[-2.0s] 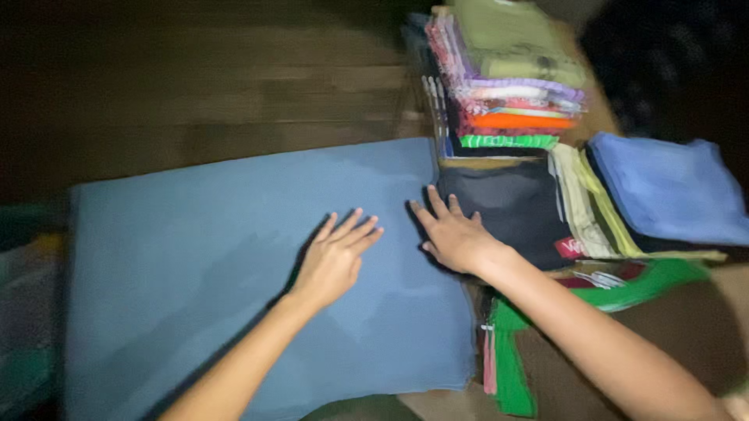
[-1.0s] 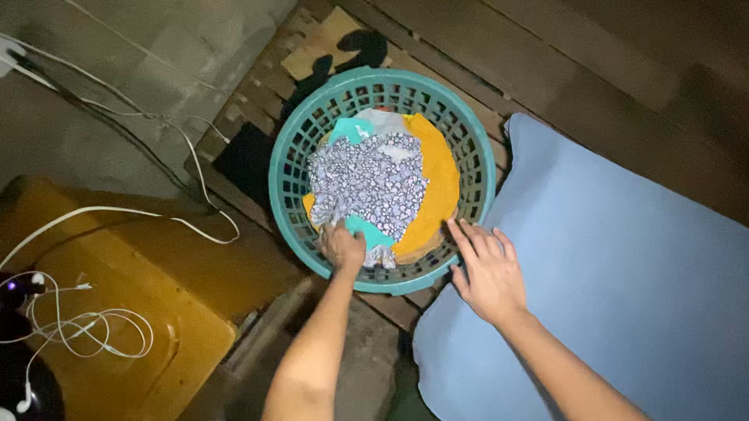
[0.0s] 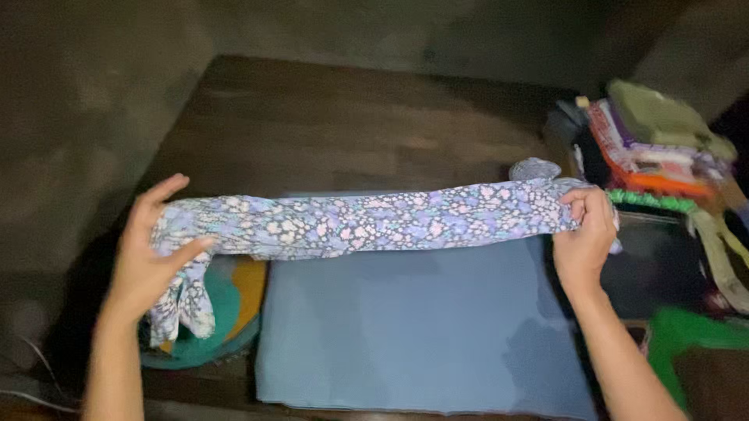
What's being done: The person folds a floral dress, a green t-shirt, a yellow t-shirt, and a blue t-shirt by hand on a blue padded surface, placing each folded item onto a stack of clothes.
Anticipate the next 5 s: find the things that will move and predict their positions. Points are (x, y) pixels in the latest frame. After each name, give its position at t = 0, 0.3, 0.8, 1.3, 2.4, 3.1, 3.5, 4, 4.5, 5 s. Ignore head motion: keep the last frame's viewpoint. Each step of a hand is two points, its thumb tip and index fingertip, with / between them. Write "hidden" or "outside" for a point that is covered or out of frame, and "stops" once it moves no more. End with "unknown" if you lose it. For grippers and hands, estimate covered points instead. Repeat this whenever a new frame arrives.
purple floral dress: (374, 222) (490, 267) (461, 263) (440, 239) (442, 136) (447, 240) (442, 241) (446, 252) (436, 267) (438, 243)
left hand: (205, 244)/(178, 188) (311, 281)/(308, 245) (321, 266)/(318, 256) (315, 208)/(312, 206) (242, 84)/(238, 79) (305, 300)/(315, 292) (297, 298)/(300, 295) (301, 284)/(292, 281) (322, 241)/(287, 244) (312, 226)/(311, 228)
right hand: (562, 213)/(564, 201) (552, 344)/(549, 317) (529, 282)/(529, 271) (484, 228)/(485, 204) (647, 70)/(652, 51) (576, 358)/(571, 332) (573, 319)/(563, 306) (543, 345)/(531, 328) (523, 235)/(548, 228) (523, 230)/(534, 227)

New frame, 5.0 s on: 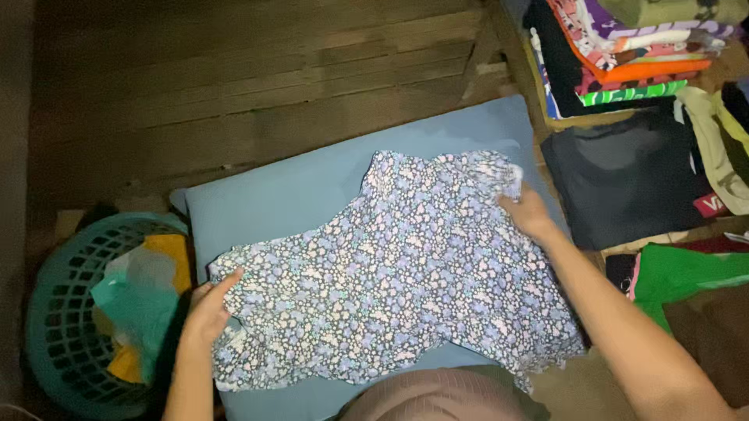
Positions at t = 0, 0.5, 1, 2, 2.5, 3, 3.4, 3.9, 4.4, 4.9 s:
purple floral dress: (392, 281) (413, 255) (385, 112) (388, 249) (386, 258) (384, 248) (391, 245) (375, 265) (391, 253) (402, 265)
left hand: (240, 273)/(242, 269) (121, 248)/(138, 230) (40, 250)/(44, 240) (185, 322)/(178, 321) (239, 309)/(231, 296) (263, 319)/(252, 311) (252, 307)/(238, 294) (253, 249)/(238, 236) (261, 260)/(244, 253) (255, 244)/(232, 230)
right hand: (495, 200)/(506, 189) (625, 110)/(608, 97) (688, 73)/(674, 65) (561, 332)/(564, 310) (499, 225)/(495, 205) (493, 170)/(510, 160) (506, 170)/(526, 154) (431, 126)/(459, 125) (411, 146)/(431, 144) (462, 102)/(464, 84)

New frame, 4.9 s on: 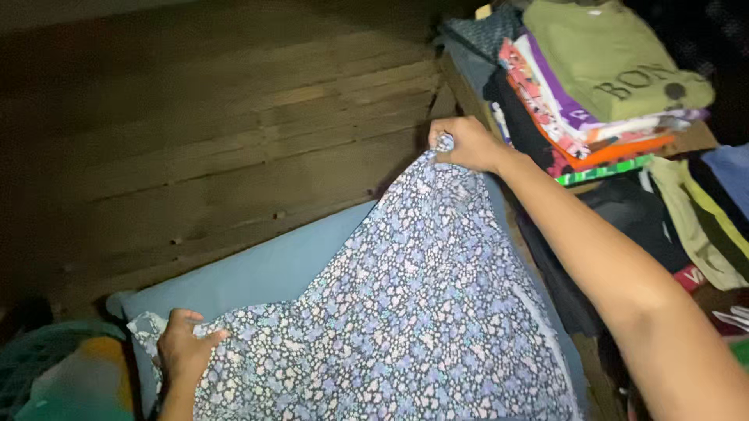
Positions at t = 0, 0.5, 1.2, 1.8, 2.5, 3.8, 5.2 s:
purple floral dress: (392, 333) (384, 354) (373, 350) (397, 352) (397, 352) (397, 352) (413, 351)
left hand: (225, 329)/(197, 316) (184, 360)/(190, 351) (181, 400)/(192, 394) (387, 398)/(380, 357) outside outside outside/(234, 407)
right hand: (438, 164)/(438, 146) (567, 328)/(556, 312) (567, 406)/(557, 394) (488, 395)/(496, 354) (449, 391)/(453, 343) outside/(222, 406) (275, 381)/(255, 361)

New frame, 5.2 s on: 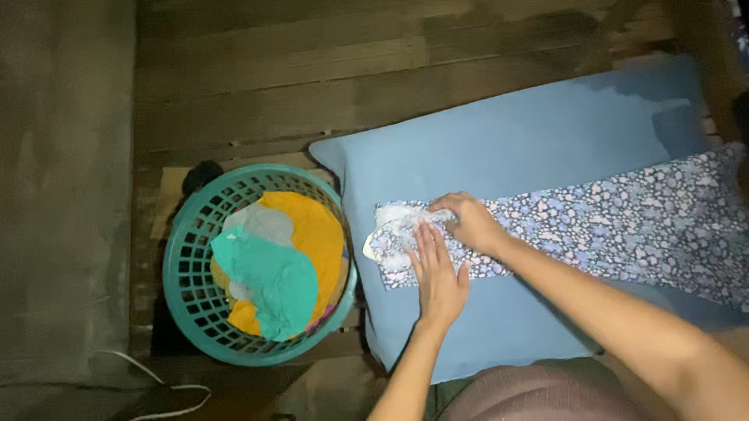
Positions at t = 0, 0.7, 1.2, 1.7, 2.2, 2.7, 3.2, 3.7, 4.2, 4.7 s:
purple floral dress: (562, 232) (564, 234) (610, 224) (565, 253) (603, 240) (580, 225) (504, 241) (537, 232) (525, 232) (525, 232)
left hand: (460, 261)/(434, 224) (377, 225)/(396, 219) (542, 198)/(557, 196) (678, 201)/(680, 205) (697, 185)/(708, 159) (561, 236)/(550, 220) (440, 257)/(410, 230) (518, 291)/(526, 276) (575, 314)/(590, 279) (440, 245)/(414, 237)
right hand: (451, 222)/(434, 204) (388, 274)/(396, 257) (579, 262)/(586, 238) (709, 262)/(723, 247) (718, 245)/outside (679, 231)/(699, 222) (606, 263)/(640, 240) (641, 322)/(649, 282) (648, 326)/(649, 309) (597, 231)/(567, 214)

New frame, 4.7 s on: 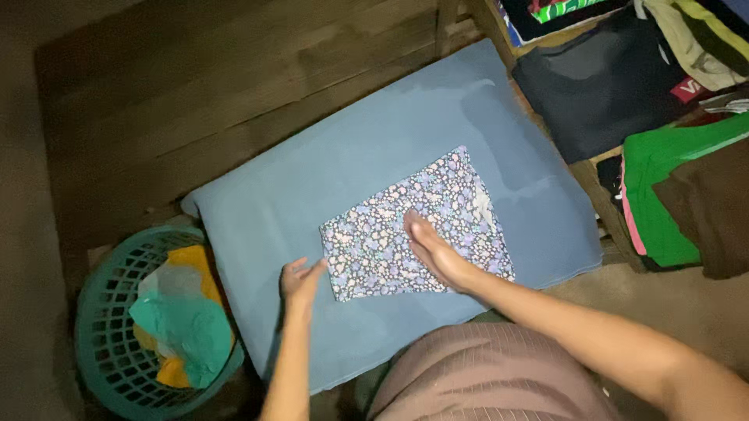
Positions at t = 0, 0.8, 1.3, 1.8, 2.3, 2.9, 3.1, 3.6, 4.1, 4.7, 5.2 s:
purple floral dress: (410, 232) (444, 229) (443, 241) (437, 239) (426, 184) (444, 227) (482, 213) (564, 166) (619, 189) (724, 37) (684, 51)
left hand: (325, 263)/(306, 260) (474, 228)/(471, 215) (418, 213)/(393, 208) (446, 206)/(459, 202) (401, 187)/(416, 162) (343, 293)/(398, 250) (435, 260)/(454, 227) (570, 152)/(586, 144) (635, 173)/(644, 166) outside (740, 3)/(708, 5)
right hand: (414, 225)/(411, 211) (463, 215)/(453, 217) (483, 235)/(499, 225) (456, 259)/(490, 221) (479, 212)/(432, 218) (519, 217)/(485, 188) (603, 197)/(555, 162) outside/(712, 131) outside outside outside

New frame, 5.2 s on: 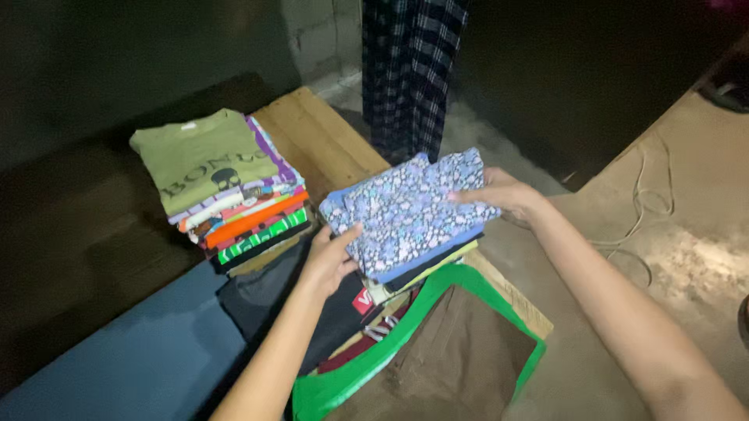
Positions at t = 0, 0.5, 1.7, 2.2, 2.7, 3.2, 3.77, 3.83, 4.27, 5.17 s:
purple floral dress: (410, 213) (442, 167) (442, 167) (442, 167) (442, 167) (442, 167) (442, 167) hidden hidden hidden
left hand: (360, 227)/(355, 219) (289, 312)/(225, 261) outside outside outside outside outside outside outside outside
right hand: (451, 199)/(454, 185) (344, 290)/(357, 210) outside outside outside outside outside outside outside (239, 307)/(242, 297)

